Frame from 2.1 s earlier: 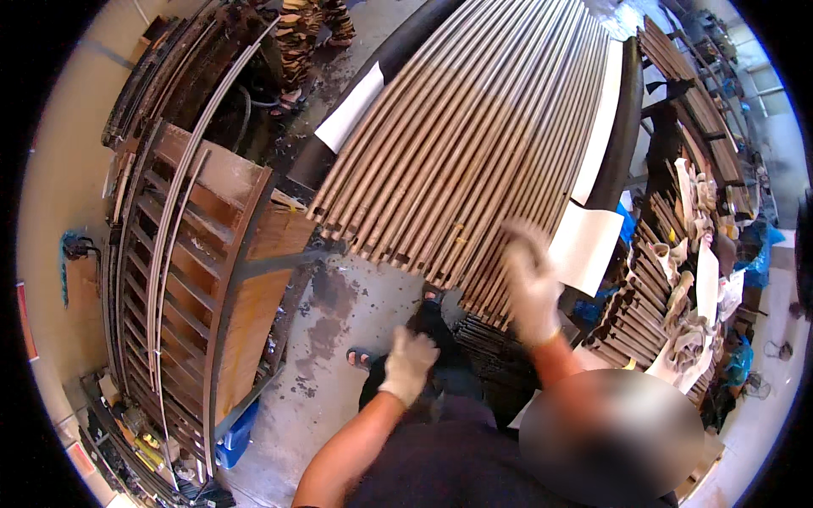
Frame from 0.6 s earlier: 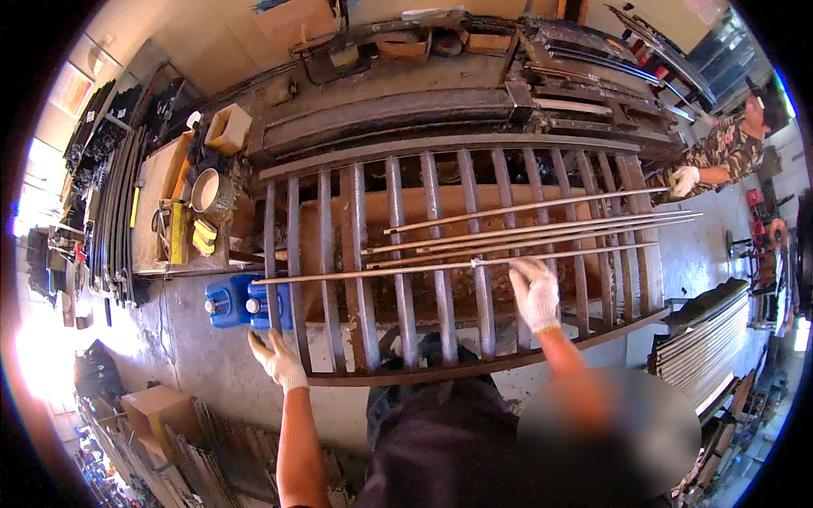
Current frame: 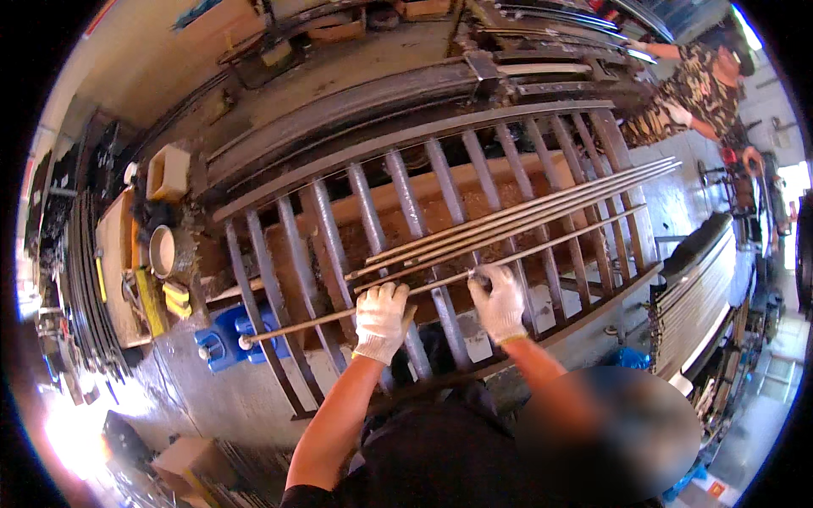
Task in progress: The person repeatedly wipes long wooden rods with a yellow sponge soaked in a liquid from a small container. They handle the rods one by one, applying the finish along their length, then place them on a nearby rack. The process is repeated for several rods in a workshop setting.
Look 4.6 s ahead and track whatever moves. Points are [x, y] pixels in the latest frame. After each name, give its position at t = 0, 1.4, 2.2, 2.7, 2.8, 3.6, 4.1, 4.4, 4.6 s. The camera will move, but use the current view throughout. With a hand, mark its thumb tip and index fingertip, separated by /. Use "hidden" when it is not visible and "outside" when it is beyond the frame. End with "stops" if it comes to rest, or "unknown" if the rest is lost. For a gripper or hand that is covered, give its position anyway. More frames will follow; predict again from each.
bunch of long wooden rods: [521, 218] [521, 218] [517, 225] [476, 268] [469, 278] [420, 309] [424, 312] [439, 314] [442, 318]
long wooden rod: [455, 278] [444, 354] [474, 338] [470, 330] stops
left hand: [410, 309]/[403, 290] [296, 426]/[283, 425] [429, 359]/[415, 347] [269, 344]/[247, 347] [270, 340]/[249, 344] [266, 340]/[247, 348] [263, 344]/[251, 349] [260, 345]/[242, 347] [261, 346]/[238, 348]
right hand: [469, 283]/[474, 272] [590, 238]/[598, 235] [500, 244]/[499, 219] [455, 294]/[455, 268] [434, 310]/[436, 286] [433, 293]/[431, 253] [346, 361]/[336, 324] [380, 356]/[376, 321] [410, 355]/[409, 317]

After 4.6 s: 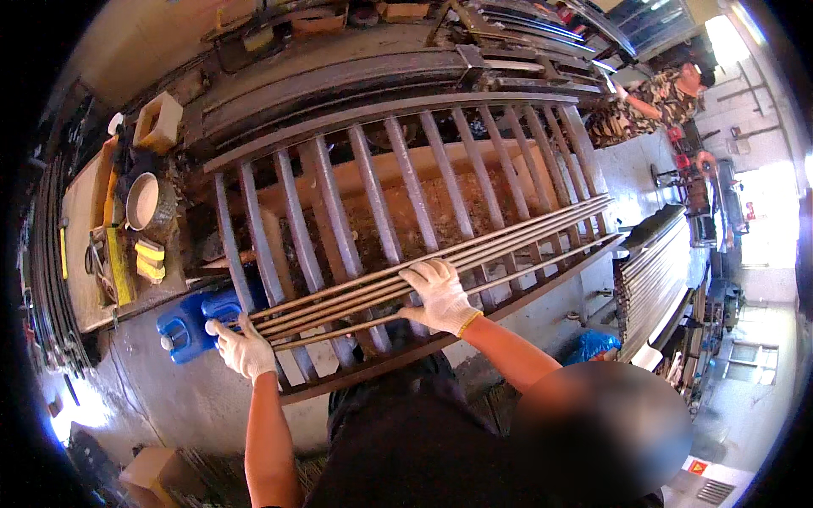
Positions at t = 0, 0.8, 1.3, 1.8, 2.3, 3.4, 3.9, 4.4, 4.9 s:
bunch of long wooden rods: [438, 271] [416, 294] [422, 294] [401, 298] [365, 296] stops
yellow sponge: [150, 260] [150, 260] [150, 260] [150, 260] [161, 254] [133, 195] [138, 207] stops
left hand: [241, 315]/[213, 319] [250, 338]/[225, 334] [243, 334]/[245, 340] [194, 309]/[174, 305] [179, 269]/[146, 244] [140, 215]/[146, 214] stops
right hand: [405, 314]/[405, 272] [394, 330]/[382, 294] [381, 331]/[364, 301] [385, 326]/[374, 295] [181, 276]/[192, 246] [136, 200]/[152, 177] [136, 203]/[150, 188] stops

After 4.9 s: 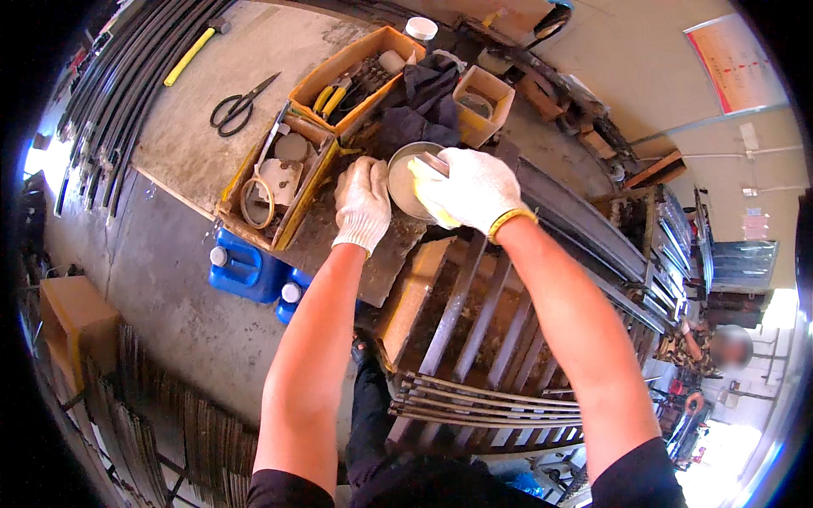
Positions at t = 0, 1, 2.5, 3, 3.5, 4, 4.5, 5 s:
bunch of long wooden rods: [521, 410] [544, 423] [545, 427] [540, 425] [528, 429] [549, 422] [548, 424] [530, 428]
yellow sponge: [433, 185] [568, 418] [472, 416] [596, 428] [631, 424] [575, 429] [496, 417] [618, 428]
left hand: [381, 166]/[378, 165] [413, 389]/[395, 384] [395, 373]/[375, 359] [354, 360]/[336, 344] [346, 369]/[318, 352] [391, 373]/[373, 356] [389, 371]/[375, 354] [340, 353]/[328, 334]
right hand: [424, 176]/[444, 174] [574, 421]/[570, 407] [465, 425]/[481, 408] [588, 434]/[596, 426] [626, 425]/[633, 424] [572, 432]/[581, 426] [488, 426]/[501, 411] [611, 432]/[620, 431]

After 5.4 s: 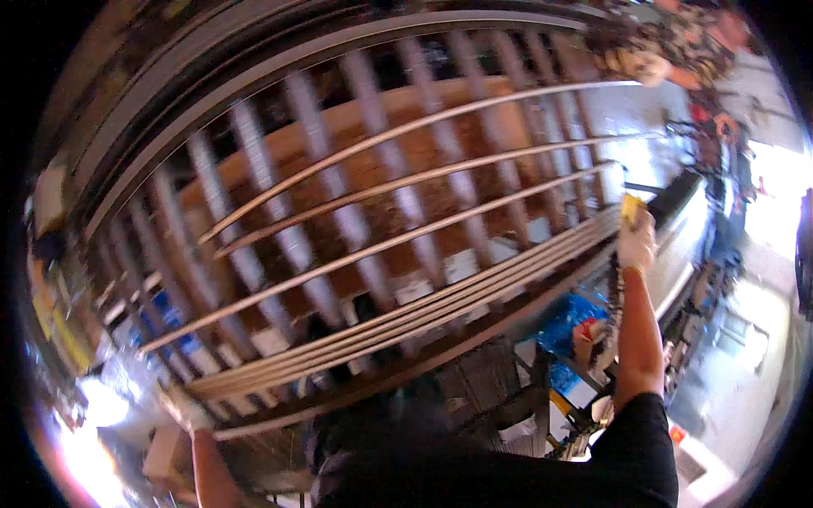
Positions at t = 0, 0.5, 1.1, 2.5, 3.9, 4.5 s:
bunch of long wooden rods: [426, 314] [362, 329] [384, 324] [357, 328] [388, 321] [355, 339]
yellow sponge: [630, 211] [433, 323] [315, 367] [282, 370] [597, 231] [254, 384]
left hand: [166, 382]/[158, 378] [185, 368]/[165, 369] [181, 373]/[164, 369] [183, 366]/[164, 365] [174, 372]/[152, 370] [193, 372]/[170, 373]
right hand: [624, 218]/[639, 209] [427, 334]/[452, 310] [322, 378]/[327, 357] [281, 382]/[291, 353] [596, 235]/[610, 225] [257, 396]/[266, 379]

